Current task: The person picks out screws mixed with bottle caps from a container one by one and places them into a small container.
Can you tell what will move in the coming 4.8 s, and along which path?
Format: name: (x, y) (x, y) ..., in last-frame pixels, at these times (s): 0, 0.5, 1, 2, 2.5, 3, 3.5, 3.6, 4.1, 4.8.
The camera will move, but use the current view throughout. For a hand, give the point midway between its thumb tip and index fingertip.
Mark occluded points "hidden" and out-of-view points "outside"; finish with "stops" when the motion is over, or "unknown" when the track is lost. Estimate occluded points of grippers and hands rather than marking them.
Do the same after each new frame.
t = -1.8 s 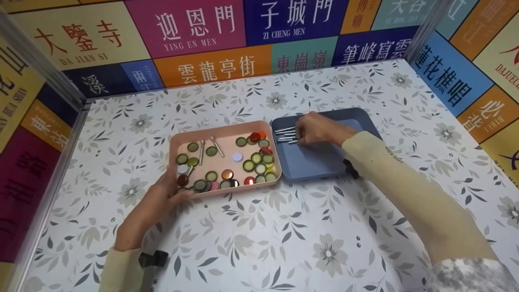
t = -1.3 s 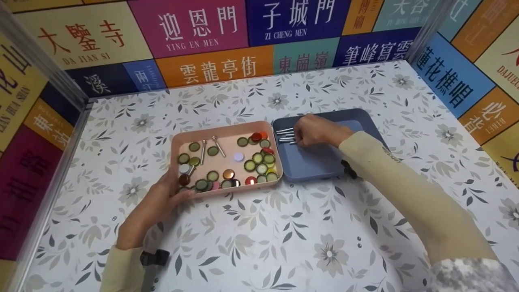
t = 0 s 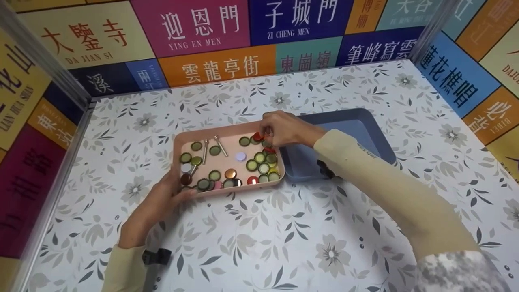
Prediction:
right hand: (271, 134) (255, 139) (239, 143) (214, 153) (207, 156) (204, 160) (201, 164) (202, 165) (201, 168) (204, 169)

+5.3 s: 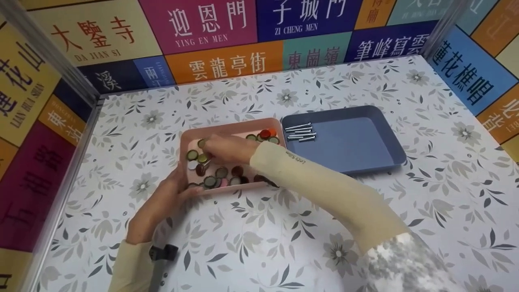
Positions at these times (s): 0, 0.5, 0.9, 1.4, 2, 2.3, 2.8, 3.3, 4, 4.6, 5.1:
short silver screw: (207, 162) (215, 157) (227, 148) (255, 144) (276, 138) (283, 135) (291, 137) (297, 141) (301, 144) stops
right hand: (215, 157) (223, 150) (238, 144) (265, 139) (286, 134) (294, 132) (304, 132) (310, 136) (313, 140) (314, 140) (317, 139)

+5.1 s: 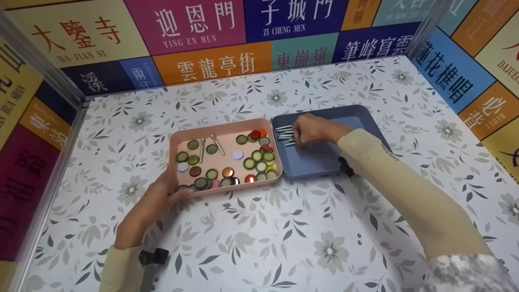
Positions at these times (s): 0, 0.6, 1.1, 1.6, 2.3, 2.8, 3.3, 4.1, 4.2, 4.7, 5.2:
right hand: (307, 138) (305, 135) (287, 126) (265, 128) (242, 137) (234, 140) (230, 147) (227, 148) (229, 148) (231, 140) (237, 142)

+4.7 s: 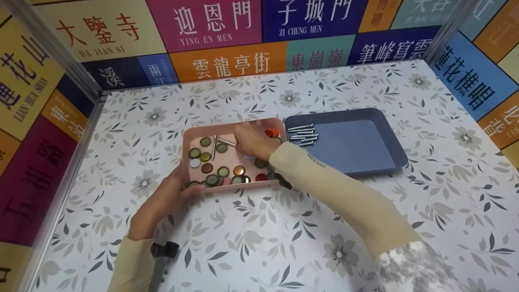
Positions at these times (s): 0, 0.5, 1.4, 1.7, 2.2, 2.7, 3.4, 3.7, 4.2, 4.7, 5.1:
long silver screw: (227, 142) (229, 142) (252, 130) (265, 131) (279, 135) (294, 135) (302, 139) (303, 142) (303, 146) stops
right hand: (243, 139) (249, 141) (269, 125) (283, 126) (296, 131) (311, 131) (320, 133) (321, 138) (320, 143) stops

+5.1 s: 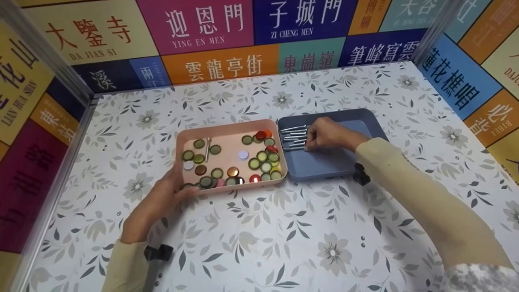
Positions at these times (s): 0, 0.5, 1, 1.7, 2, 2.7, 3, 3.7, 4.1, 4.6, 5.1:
right hand: (312, 145) (313, 146) (306, 139) (277, 130) (267, 131) (244, 130) (235, 130) (223, 130) (219, 135) (214, 138) (212, 139)

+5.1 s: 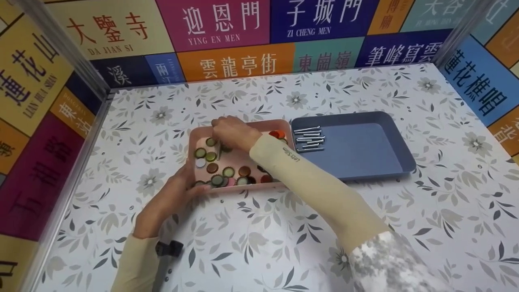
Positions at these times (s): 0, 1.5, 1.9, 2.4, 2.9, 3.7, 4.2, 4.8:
long silver screw: (220, 150) (219, 152) (223, 147) (238, 141) (263, 136) (289, 138) (301, 140) (311, 147)
right hand: (225, 138) (231, 135) (239, 138) (254, 133) (279, 128) (306, 130) (319, 136) (330, 144)

